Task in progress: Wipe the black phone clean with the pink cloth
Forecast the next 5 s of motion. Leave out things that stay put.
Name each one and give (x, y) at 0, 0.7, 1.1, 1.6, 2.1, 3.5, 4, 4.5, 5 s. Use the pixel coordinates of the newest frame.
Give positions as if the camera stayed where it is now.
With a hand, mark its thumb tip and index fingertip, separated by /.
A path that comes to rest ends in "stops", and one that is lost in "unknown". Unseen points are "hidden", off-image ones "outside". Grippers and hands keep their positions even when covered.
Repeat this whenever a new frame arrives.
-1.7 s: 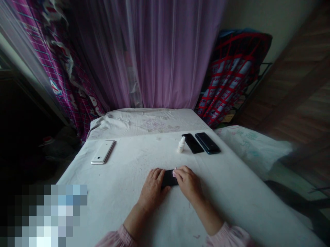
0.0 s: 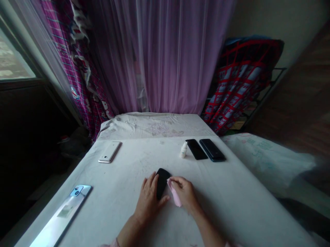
black phone: (161, 183) (165, 180) (163, 181) (164, 180) (165, 180) stops
pink cloth: (174, 193) (170, 175) (169, 175) (171, 174) (169, 174) (166, 173) (163, 174) (176, 171) (168, 172)
left hand: (168, 196)/(160, 176) (163, 189)/(160, 170) (157, 190)/(153, 175) (160, 192)/(155, 176) (158, 190)/(157, 175) (163, 188)/(160, 172) (164, 191)/(161, 172) (164, 192)/(161, 173) (165, 193)/(161, 174)
right hand: (173, 178)/(169, 178) (173, 172)/(169, 171) (171, 174)/(168, 171) (174, 173)/(168, 170) (172, 173)/(166, 172) (168, 173)/(166, 175) (166, 171)/(164, 174) (178, 169)/(176, 171) (170, 171)/(168, 173)

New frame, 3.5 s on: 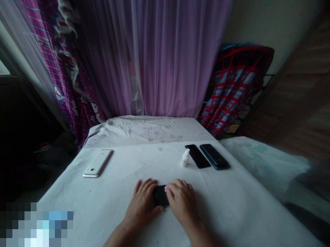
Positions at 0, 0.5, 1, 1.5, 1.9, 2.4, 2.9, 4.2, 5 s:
pink cloth: (166, 188) (164, 189) (178, 185) (169, 186) (172, 187) (179, 185) (161, 196) (188, 195) (191, 203)
left hand: (163, 208)/(159, 186) (164, 211)/(160, 187) (165, 213)/(160, 187) (166, 214)/(160, 189) (167, 215)/(161, 189) (166, 214)/(160, 189) (166, 210)/(160, 190) (166, 211)/(161, 188) (164, 209)/(161, 188)
right hand: (169, 187)/(166, 190) (166, 185)/(164, 189) (180, 182)/(178, 184) (171, 185)/(169, 187) (174, 185)/(171, 188) (180, 184)/(177, 186) (164, 195)/(162, 197) (186, 192)/(182, 192) (186, 191)/(184, 193)

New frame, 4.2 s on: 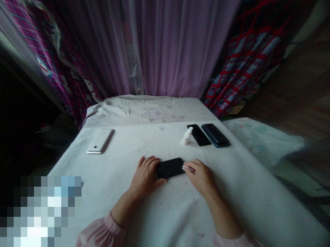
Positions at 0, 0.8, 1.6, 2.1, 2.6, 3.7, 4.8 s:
black phone: (171, 167) (171, 168) (171, 168) (170, 167) (169, 168) (170, 169) (173, 174)
pink cloth: (187, 168) (189, 175) (187, 169) (188, 165) (171, 169) (179, 162) (183, 159)
left hand: (166, 181)/(162, 163) (164, 180)/(162, 163) (165, 180)/(162, 163) (169, 183)/(161, 164) (166, 185)/(161, 168) (170, 188)/(164, 173) (167, 181)/(165, 163)
right hand: (185, 166)/(182, 166) (186, 165)/(184, 167) (183, 161)/(181, 163) (182, 155)/(181, 155) (172, 168)/(169, 171) (182, 161)/(177, 160) (185, 159)/(180, 158)

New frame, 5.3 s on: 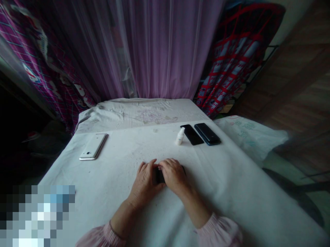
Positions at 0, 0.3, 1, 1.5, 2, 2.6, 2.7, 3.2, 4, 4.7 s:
pink cloth: (160, 167) (167, 166) (181, 159) (179, 167) (174, 158) (176, 163) (174, 159) (182, 170) (167, 161) (166, 160)
left hand: (162, 181)/(158, 160) (162, 182)/(158, 161) (164, 183)/(158, 166) (164, 181)/(159, 167) (163, 180)/(159, 166) (164, 180)/(159, 167) (164, 180)/(159, 167) (165, 179)/(156, 167) (168, 185)/(170, 177) (169, 183)/(171, 177)
right hand: (162, 166)/(159, 168) (169, 164)/(165, 166) (182, 158)/(179, 157) (178, 166)/(175, 166) (173, 157)/(171, 158) (175, 162)/(173, 164) (173, 159)/(172, 160) (180, 167)/(180, 169) (167, 160)/(166, 162) (166, 160)/(165, 161)

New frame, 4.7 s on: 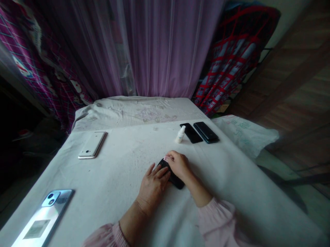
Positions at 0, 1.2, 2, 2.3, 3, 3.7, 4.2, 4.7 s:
pink cloth: (167, 158) (194, 176) (182, 162) (181, 165) (164, 175) (169, 168) stops
left hand: (171, 180)/(172, 174) (167, 182)/(164, 165) (168, 182)/(164, 167) (168, 182)/(164, 167) (163, 182)/(160, 165) (163, 182)/(159, 162) (160, 180)/(159, 163) (162, 180)/(159, 166)
right hand: (167, 158)/(166, 159) (193, 164)/(194, 165) (181, 161)/(180, 163) (181, 165)/(176, 164) (168, 178)/(161, 175) (171, 171)/(164, 166) (169, 172)/(162, 168) (170, 170)/(164, 166)

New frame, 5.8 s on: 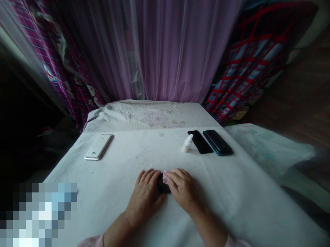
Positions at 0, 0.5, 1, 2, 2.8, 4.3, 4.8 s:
pink cloth: (166, 178) (166, 178) (166, 178) (166, 178) (166, 178) (163, 178) (183, 173)
right hand: (170, 177)/(163, 175) (169, 177)/(163, 175) (169, 177)/(163, 175) (170, 177)/(163, 174) (169, 178)/(163, 175) (164, 176)/(161, 176) (184, 171)/(182, 173)

